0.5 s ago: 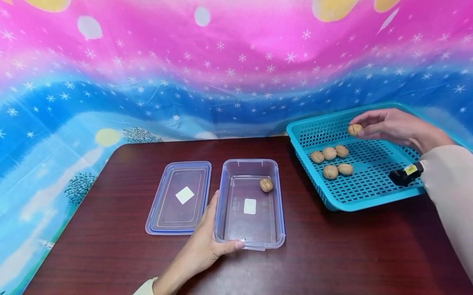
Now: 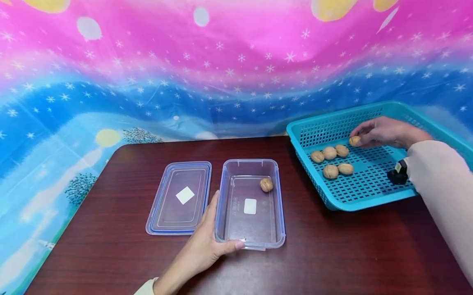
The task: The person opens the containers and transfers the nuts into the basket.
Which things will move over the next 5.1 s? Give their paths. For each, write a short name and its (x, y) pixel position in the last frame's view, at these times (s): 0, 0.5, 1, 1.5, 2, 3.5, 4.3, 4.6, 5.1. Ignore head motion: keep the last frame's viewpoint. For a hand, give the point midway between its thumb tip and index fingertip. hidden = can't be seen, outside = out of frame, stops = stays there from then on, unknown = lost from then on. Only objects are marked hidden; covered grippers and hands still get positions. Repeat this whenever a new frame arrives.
tan walnut: (266, 185) (266, 185) (266, 185) (266, 185) (266, 185) hidden (233, 189) stops
right hand: (357, 140) (354, 148) (361, 140) (341, 124) (288, 153) (243, 180) (237, 191) (236, 191) (230, 192)

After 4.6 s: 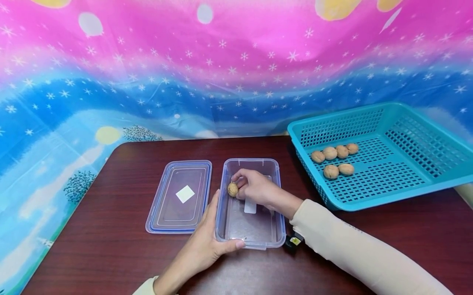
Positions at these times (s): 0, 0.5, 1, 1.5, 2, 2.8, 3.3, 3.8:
tan walnut: (233, 189) (231, 190) (234, 186) (265, 170) (326, 127) (358, 144) (360, 159) (360, 164)
right hand: (237, 191) (231, 191) (233, 188) (266, 169) (331, 125) (364, 142) (362, 157) (361, 160)

